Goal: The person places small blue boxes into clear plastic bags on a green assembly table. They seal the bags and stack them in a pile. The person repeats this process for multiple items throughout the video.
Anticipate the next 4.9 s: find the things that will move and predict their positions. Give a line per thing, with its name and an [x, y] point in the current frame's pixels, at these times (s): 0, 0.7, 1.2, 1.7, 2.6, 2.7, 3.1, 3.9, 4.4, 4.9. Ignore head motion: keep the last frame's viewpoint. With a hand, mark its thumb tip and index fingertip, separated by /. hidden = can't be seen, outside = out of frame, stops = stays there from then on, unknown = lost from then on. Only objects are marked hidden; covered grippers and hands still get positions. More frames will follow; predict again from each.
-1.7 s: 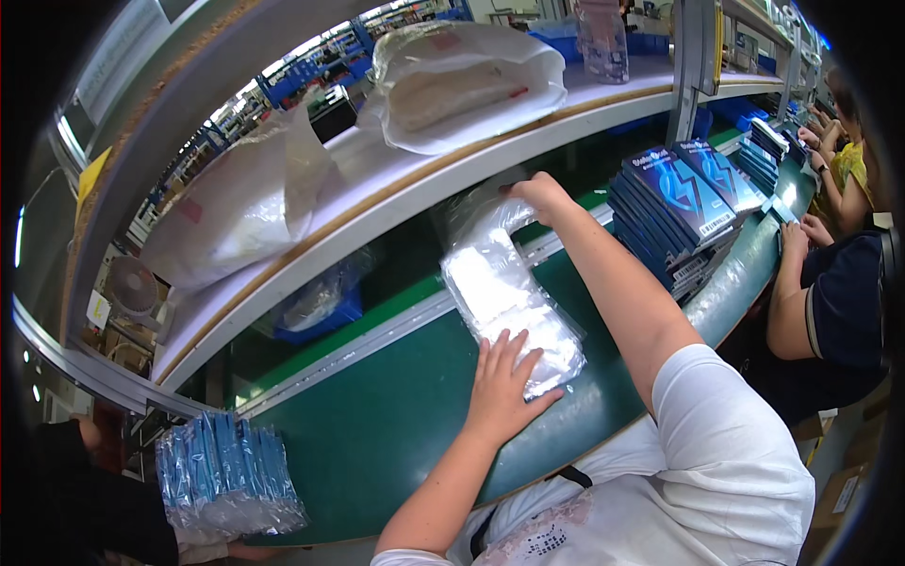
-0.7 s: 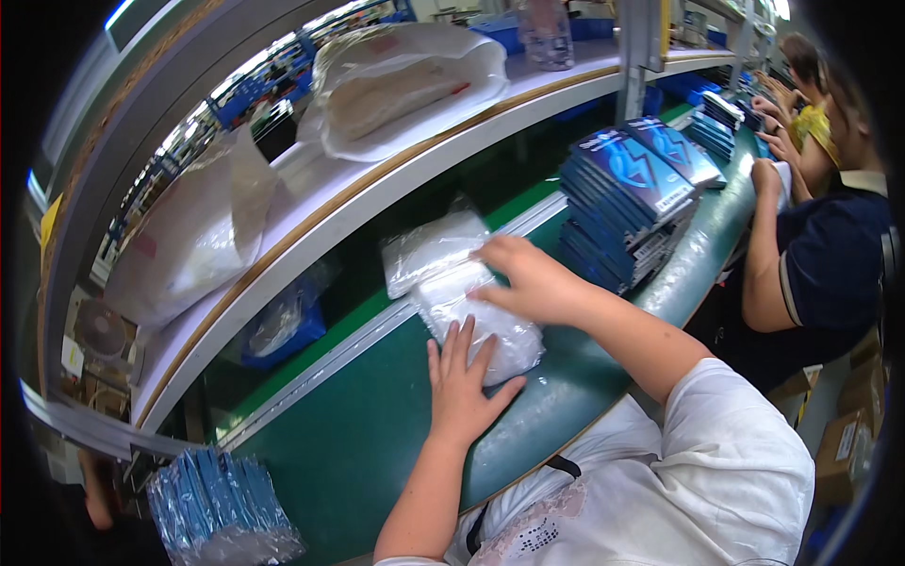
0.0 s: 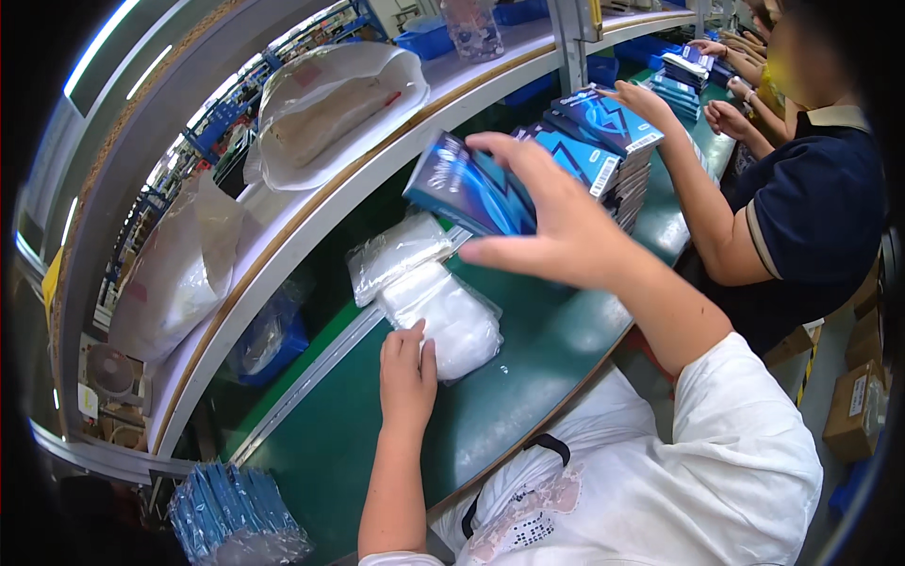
small blue box: [484, 195] [481, 364] [440, 362] [485, 323] [365, 419] stops
small blue box: [568, 156] [568, 156] [568, 156] [568, 156] [514, 152] [480, 188] [511, 335] [484, 321] [485, 326] [434, 350]
clear plastic bag: [441, 318] [430, 313] [397, 334] [484, 347] [369, 427] stops
clear plastic bag: hidden hidden hidden [441, 315] [441, 315] [441, 315] [431, 331] [433, 337] [412, 335] [380, 337]
left hand: [428, 343]/[426, 327] [405, 348]/[406, 343] [412, 350]/[418, 337] [445, 366]/[484, 351] [450, 373]/[443, 341] [444, 366]/[447, 347] [438, 336]/[434, 323] [432, 313]/[429, 314] [437, 334]/[435, 324] [416, 340]/[422, 324]
right hand: [472, 242]/[477, 164] [479, 345]/[454, 335] [449, 358]/[462, 364] [510, 331]/[487, 333] [504, 175]/[513, 111] [487, 220]/[488, 136] [510, 311]/[483, 307] [476, 296]/[460, 294] [485, 292]/[483, 294] [481, 368]/[459, 321]

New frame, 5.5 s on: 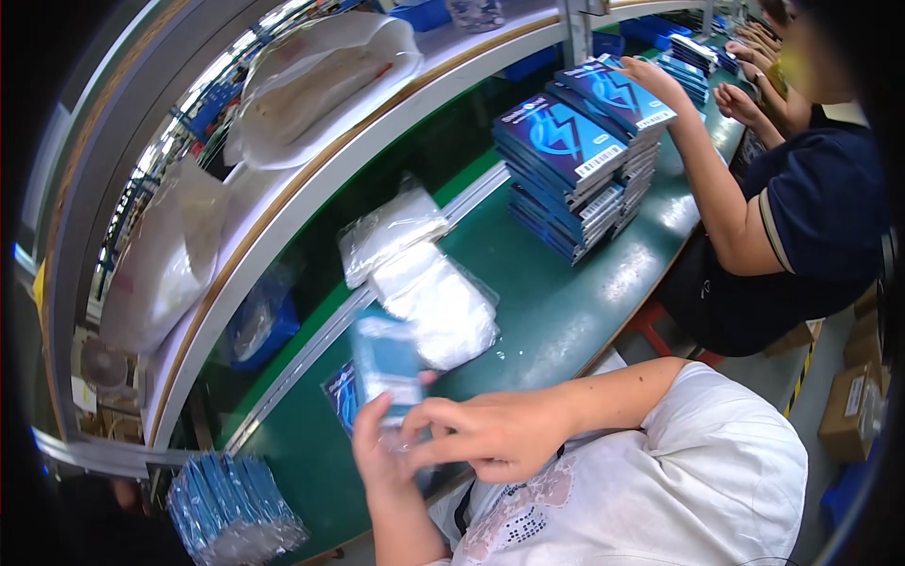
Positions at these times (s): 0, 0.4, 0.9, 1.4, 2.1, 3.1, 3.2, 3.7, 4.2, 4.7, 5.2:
small blue box: [387, 365] [356, 404] [355, 413] [355, 413] [355, 413] [355, 413] [355, 413] hidden hidden hidden hidden
small blue box: [561, 139] [561, 139] [472, 193] [470, 376] [472, 346] hidden hidden [366, 406] [351, 403] [350, 387] [339, 398]
clear plastic bag: [390, 379] [365, 415] [356, 422] [356, 422] [356, 422] [356, 422] [356, 422] hidden hidden hidden hidden
clear plastic bag: [436, 303] [436, 303] [436, 303] [425, 298] [439, 302] [576, 426] [578, 433] [374, 419] [361, 415] [363, 407] [348, 412]
left hand: [378, 398]/[402, 365] [381, 416]/[330, 404] [422, 353]/[423, 331] [420, 343]/[421, 326] [432, 358]/[422, 329] [447, 426]/[493, 400] [466, 442]/[518, 414] [363, 434]/[325, 396] [360, 396]/[317, 391] [367, 383]/[305, 359] [356, 398]/[308, 358]
right hand: [471, 464]/[414, 463] [507, 130]/[524, 103] [485, 244]/[473, 172] [471, 356]/[445, 344] [467, 326]/[472, 319] [556, 362]/[539, 357] [556, 391]/[540, 384] [594, 448]/[555, 376] [566, 392]/[540, 385] [579, 379]/[564, 368] [551, 395]/[537, 382]

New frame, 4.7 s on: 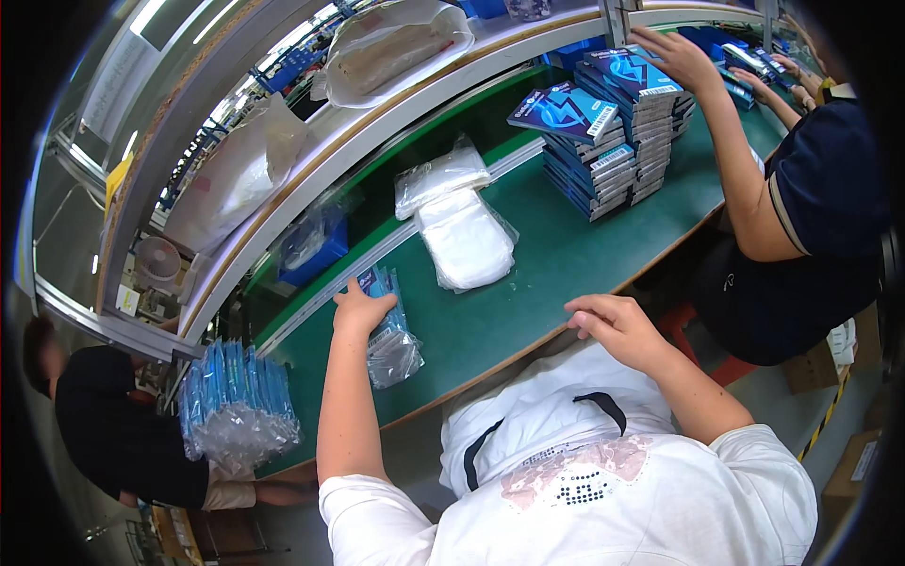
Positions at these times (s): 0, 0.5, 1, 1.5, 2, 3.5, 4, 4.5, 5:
small blue box: [379, 304] [366, 313] [346, 330] stops
small blue box: [564, 112] [564, 112] [554, 108] [532, 149] [519, 282] [455, 272] [470, 250] [383, 274] [372, 283]
clear plastic bag: [386, 325] [372, 328] [348, 341] stops
clear plastic bag: [465, 241] [465, 241] [465, 241] [465, 241] [460, 236] [430, 248] [470, 265] [391, 291] [390, 302]
left hand: [395, 304]/[346, 277] [382, 317]/[349, 276] [402, 282]/[359, 248] [464, 279]/[465, 268] [445, 275]/[449, 258] [430, 263]/[430, 246] [413, 268]/[474, 272] [361, 274]/[392, 254] [353, 283]/[375, 264]
right hand: [580, 318]/[570, 310] [546, 318]/[538, 308] [535, 133]/[548, 83] [513, 142]/[529, 121] [521, 252]/[498, 248] [465, 287]/[475, 276] [453, 309]/[445, 299] [427, 314]/[422, 292] [447, 272]/[438, 253]

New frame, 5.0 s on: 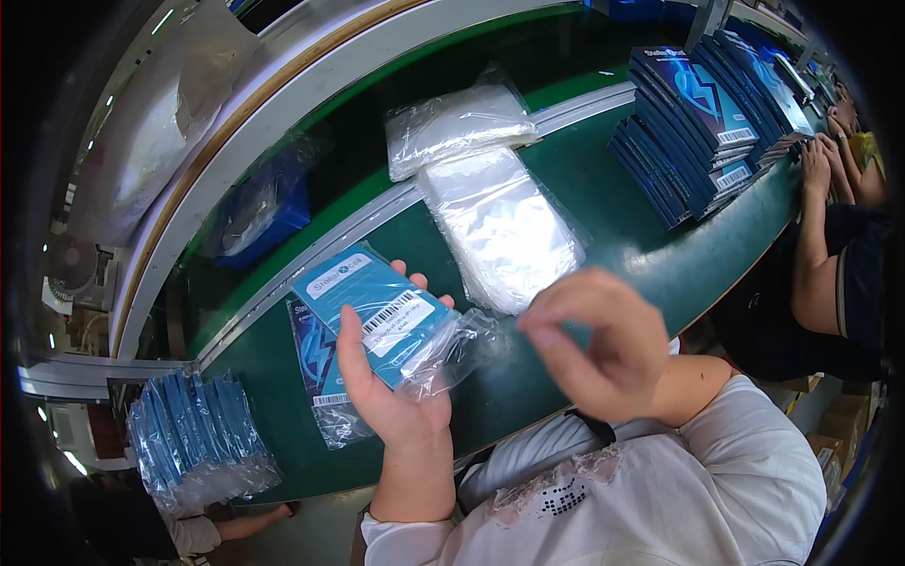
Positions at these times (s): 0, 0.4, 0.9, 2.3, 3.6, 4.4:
small blue box: [373, 313] [364, 318] [362, 317] [386, 335] [383, 336] [380, 342]
clear plastic bag: [396, 327] [380, 326] [378, 325] [408, 348] [401, 347] [398, 359]
left hand: [341, 314]/[370, 268] [337, 322]/[358, 273] [363, 323]/[348, 275] [429, 354]/[348, 298] [342, 349]/[362, 292] [328, 358]/[357, 296]
right hand: [534, 331]/[534, 306] [478, 385]/[469, 362] [478, 370]/[465, 373] [574, 302]/[557, 303] [499, 423]/[463, 349] [516, 407]/[474, 332]

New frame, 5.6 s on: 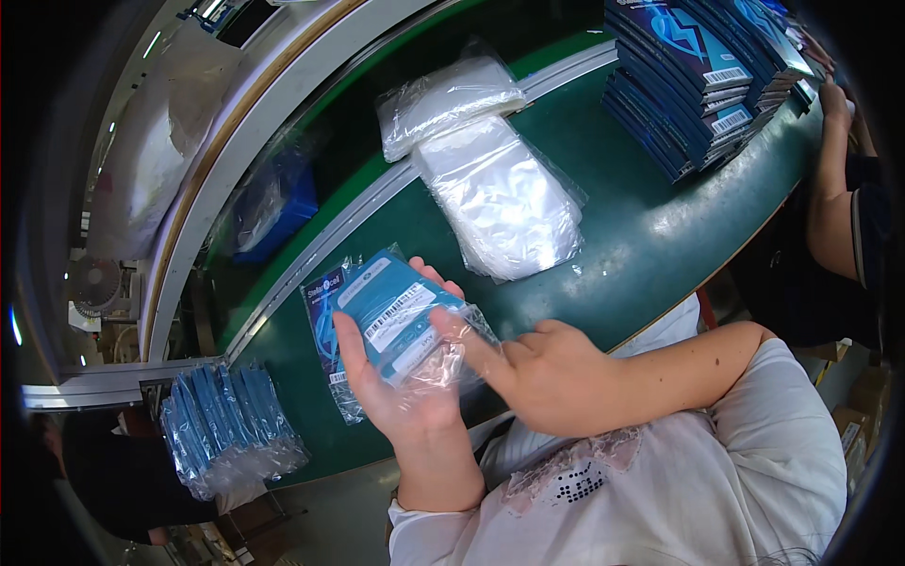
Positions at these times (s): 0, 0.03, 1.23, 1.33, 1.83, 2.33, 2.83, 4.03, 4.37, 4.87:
small blue box: [397, 313] [396, 313] [336, 331] [344, 317] [326, 337] stops
small blue box: [684, 37] [684, 37] [684, 37] [684, 37] [635, 39] [601, 243] [547, 281] [499, 253] [551, 106] [314, 278]
clear plastic bag: [412, 331] [410, 331] [345, 352] [354, 337] [334, 355] stops
clear plastic bag: [498, 197] [498, 197] [498, 197] [498, 197] [498, 197] [495, 187] [484, 179] [417, 174] [551, 158] [329, 301]
left hand: [337, 312]/[394, 267] [335, 315]/[390, 269] [353, 332]/[282, 301] [362, 314]/[288, 287] [477, 275]/[493, 231] [485, 265]/[499, 229] [469, 234]/[464, 222] [467, 250]/[457, 214] [535, 281]/[551, 237] [361, 323]/[318, 274]
right hand: [507, 388]/[446, 324] [512, 384]/[454, 317] [537, 288]/[517, 274] [624, 175]/[618, 150] [637, 72]/[632, 27] [595, 199]/[564, 226] [556, 260]/[509, 227] [514, 265]/[519, 251] [602, 230]/[580, 171] outside

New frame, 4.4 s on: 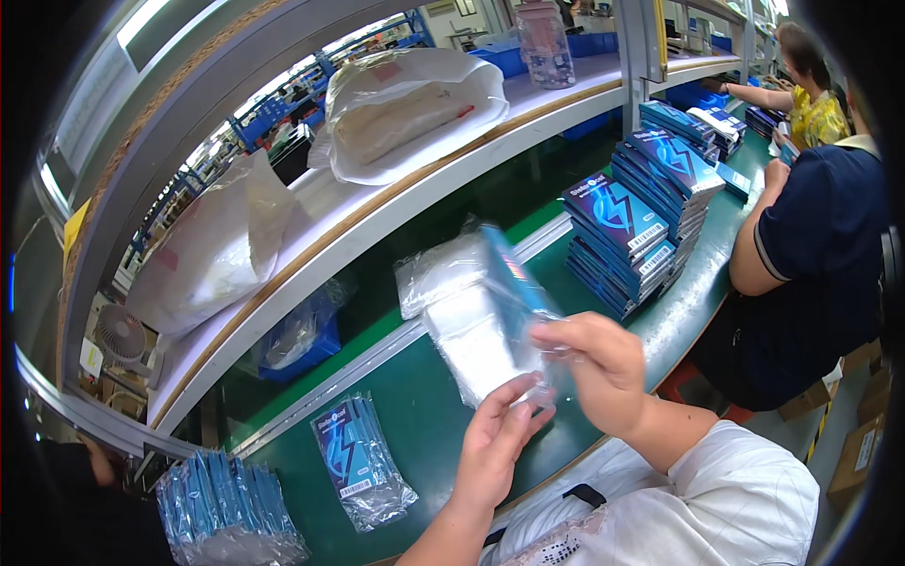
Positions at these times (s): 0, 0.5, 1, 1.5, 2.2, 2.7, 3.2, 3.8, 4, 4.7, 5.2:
small blue box: [519, 287] [353, 396] [346, 441] [346, 441] [346, 441] [346, 441] [349, 442] stops
small blue box: [615, 214] [615, 214] [615, 214] [615, 214] [615, 214] [615, 214] [615, 214] [615, 214] [605, 210] [540, 428] [536, 402]
clear plastic bag: [520, 320] [364, 414] [356, 455] stops
left hand: [514, 401]/[526, 373] [388, 432]/[353, 395] [381, 434]/[335, 415] [383, 435]/[347, 409] outside outside [386, 449]/[318, 426] [461, 423]/[454, 383] [485, 403]/[493, 384] [478, 384]/[480, 372] [474, 396]/[474, 383]
right hand: [555, 362]/[535, 327] [531, 561]/[459, 554] unknown

